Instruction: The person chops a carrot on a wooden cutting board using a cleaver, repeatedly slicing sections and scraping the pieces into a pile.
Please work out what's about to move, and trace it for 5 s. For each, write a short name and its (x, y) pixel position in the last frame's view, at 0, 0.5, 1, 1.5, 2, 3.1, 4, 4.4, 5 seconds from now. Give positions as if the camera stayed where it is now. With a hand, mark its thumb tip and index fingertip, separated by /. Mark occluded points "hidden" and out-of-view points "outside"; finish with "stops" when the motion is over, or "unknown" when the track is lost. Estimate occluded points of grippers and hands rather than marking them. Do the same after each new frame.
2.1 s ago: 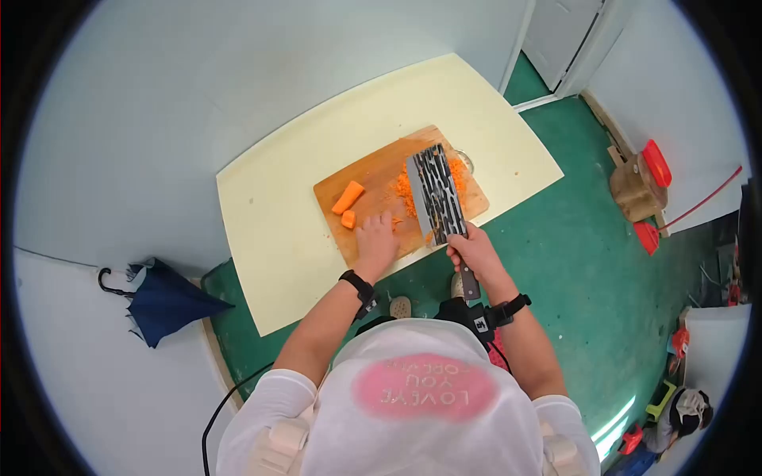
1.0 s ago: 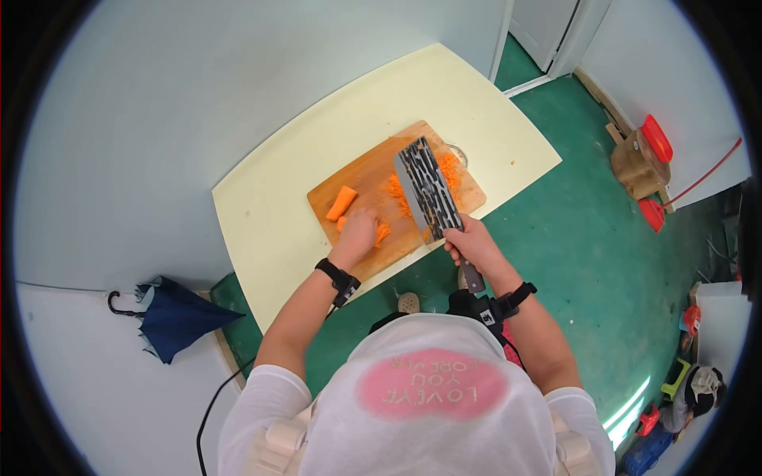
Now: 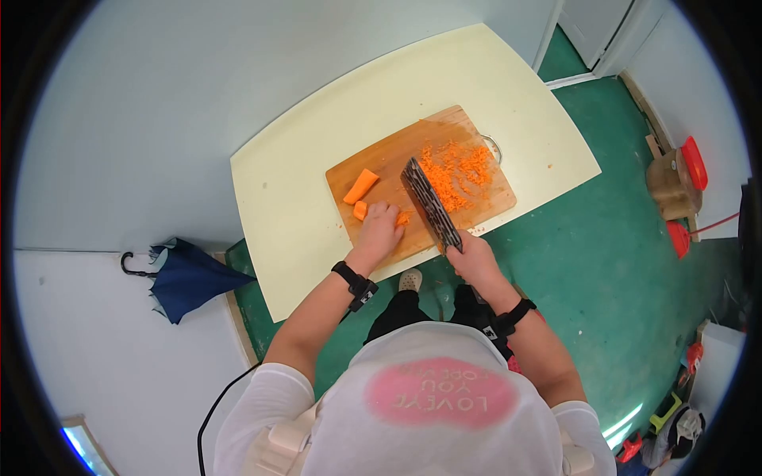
cleaver with patterned blade: (432, 207) (417, 206) (407, 204) (402, 193) (386, 201) (405, 201) (405, 206) stops
left hand: (401, 229)/(397, 209) (396, 231)/(392, 212) (397, 231)/(395, 215) (399, 229)/(400, 217) (399, 227)/(398, 217) (403, 224)/(402, 220) (405, 236)/(405, 230) (404, 235)/(406, 229) (401, 242)/(399, 229)
right hand: (450, 248)/(451, 243) (423, 248)/(426, 243) (416, 247)/(423, 237) (412, 236)/(418, 233) (407, 247)/(414, 239) (409, 234)/(410, 236) (405, 250)/(408, 251) (406, 252)/(409, 252) (413, 255)/(421, 251)

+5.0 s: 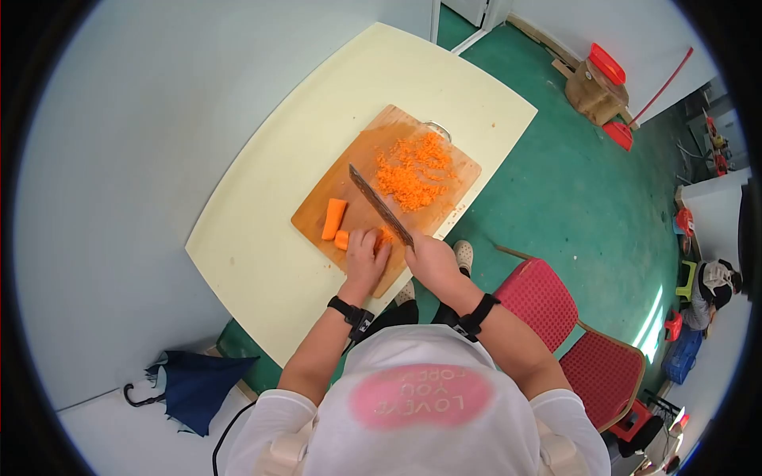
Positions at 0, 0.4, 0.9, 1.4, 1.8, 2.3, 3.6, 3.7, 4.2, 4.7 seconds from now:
cleaver with patterned blade: (382, 207) (368, 206) (370, 207) (372, 206) (375, 219) (375, 221) (368, 209) (369, 215) (377, 219) (364, 231)
bunch of thin carrot strips: (386, 234) (385, 239) (387, 244) (387, 244) (385, 243) (382, 245) (373, 246) (371, 244) (367, 242) (378, 242)
left hand: (387, 245)/(379, 233) (384, 240)/(381, 235) (384, 239)/(380, 234) (381, 238)/(379, 236) (378, 237)/(375, 234) (376, 240)/(374, 238) (368, 243)/(366, 239) (366, 247)/(364, 242) (360, 248)/(356, 244) (368, 247)/(365, 243)
right hand: (407, 250)/(412, 243) (396, 245)/(398, 241) (395, 247)/(400, 241) (397, 247)/(402, 243) (396, 259)/(401, 254) (393, 262)/(400, 258) (382, 249)/(388, 245) (387, 258)/(392, 254) (397, 260)/(404, 255) (394, 269)/(398, 268)

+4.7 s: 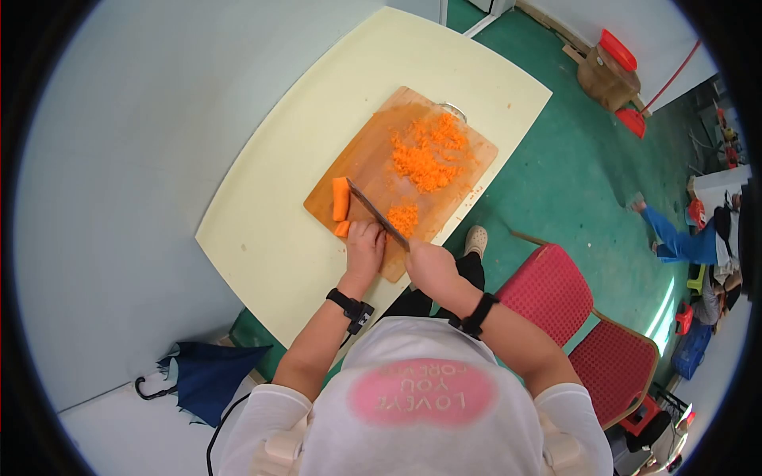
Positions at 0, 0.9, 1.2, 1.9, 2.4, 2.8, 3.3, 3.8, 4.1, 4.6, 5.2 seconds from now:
cleaver with patterned blade: (380, 217) (391, 238) (388, 244) (392, 250) (412, 210) (426, 189) (412, 200) (429, 191) (431, 191) (423, 201) (426, 210)
long tapered carrot piece: (341, 199) (301, 201) (297, 218) (297, 239) (334, 206) (347, 202) (343, 207) stops
bunch of thin carrot strips: (394, 227) (398, 219) (398, 219) (398, 219) (416, 189) hidden hidden hidden hidden hidden hidden
left hand: (384, 233)/(380, 229) (310, 207)/(290, 192) (305, 224)/(285, 210) (304, 247)/(286, 232) (333, 221)/(325, 194) (349, 215)/(340, 190) (315, 170)/(313, 161) (320, 152)/(321, 152) (365, 179)/(363, 180) (399, 203)/(397, 201) (398, 202)/(395, 201)
right hand: (411, 255)/(415, 254) (436, 271)/(439, 266) (434, 275)/(436, 269) (443, 276)/(445, 275) (458, 242)/(460, 239) (464, 228)/(468, 226) (455, 233)/(458, 231) (461, 228)/(465, 226) (461, 228)/(464, 227) (461, 240)/(464, 239) (461, 250)/(463, 248)

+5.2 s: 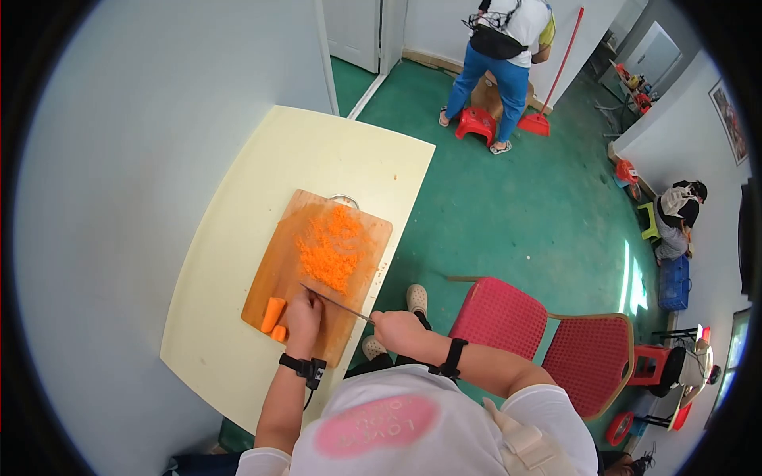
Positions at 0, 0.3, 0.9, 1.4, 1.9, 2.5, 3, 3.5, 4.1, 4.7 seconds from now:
cleaver with patterned blade: (337, 302) (336, 309) (340, 281) (336, 297) (317, 292) (310, 284) (313, 253) (334, 242) (324, 269) (323, 282)
short carrot chunk: (280, 333) (280, 333) (280, 333) (283, 331) (306, 316) stops
left hand: (316, 300)/(314, 299) (309, 303)/(307, 303) (273, 328)/(269, 325) (291, 333)/(278, 330) (315, 317)/(307, 314) (249, 270)/(281, 250) (289, 277)/(307, 274) (311, 266)/(303, 251) (290, 305)/(287, 298) (307, 313)/(299, 310)
right hand: (378, 327)/(381, 324) (378, 328)/(381, 326) (372, 306)/(378, 304) (368, 320)/(374, 317) (357, 313)/(359, 304) (348, 294)/(344, 301) (334, 269)/(332, 277) (354, 267)/(353, 271) (350, 296)/(351, 296) (353, 300)/(356, 298)

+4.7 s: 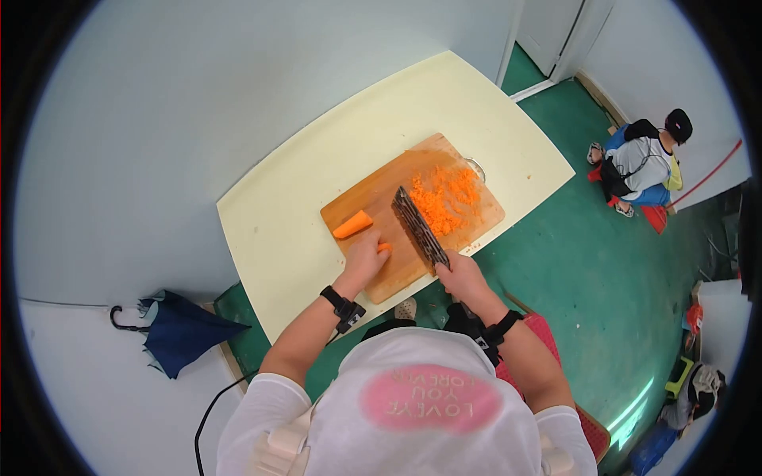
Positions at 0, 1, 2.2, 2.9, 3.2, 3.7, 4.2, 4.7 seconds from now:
cleaver with patterned blade: (421, 231) (438, 199) (453, 179) (431, 223) (420, 229) (423, 228) (421, 226) (422, 242)
short carrot chunk: (383, 248) (396, 245) (415, 243) stops
pile of diced carrot: (444, 199) (454, 182) (443, 187) stops
left hand: (386, 249)/(379, 242) (395, 247)/(390, 244) (409, 242)/(410, 246) (409, 244)/(409, 244) (409, 244)/(409, 244) (409, 244)/(409, 243) (409, 246)/(409, 245) (414, 242)/(412, 239)
right hand: (439, 265)/(441, 264) (477, 219)/(479, 217) (491, 204)/(489, 198) (467, 242)/(470, 236) (463, 254)/(465, 245) (468, 250)/(468, 242) (465, 253)/(467, 246) (471, 260)/(473, 254)

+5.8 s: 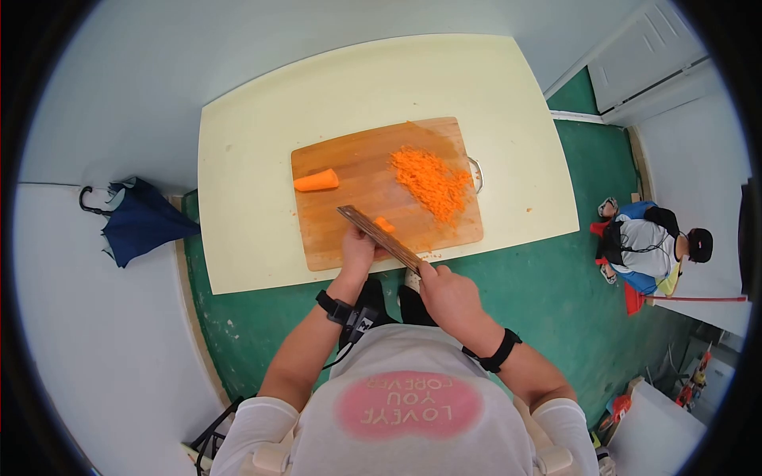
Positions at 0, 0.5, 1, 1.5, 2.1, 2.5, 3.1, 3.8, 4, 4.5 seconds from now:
cleaver with patterned blade: (382, 238) (381, 237) (376, 236) (372, 236) (371, 233) (372, 228) (377, 217) (378, 215) (383, 226) (383, 241)
right hand: (423, 282)/(427, 272) (424, 282)/(424, 273) (419, 278)/(420, 271) (417, 282)/(416, 266) (413, 277)/(412, 260) (413, 267)/(413, 255) (416, 256)/(419, 254) (418, 259)/(421, 254) (425, 270)/(428, 265) (428, 282)/(430, 278)

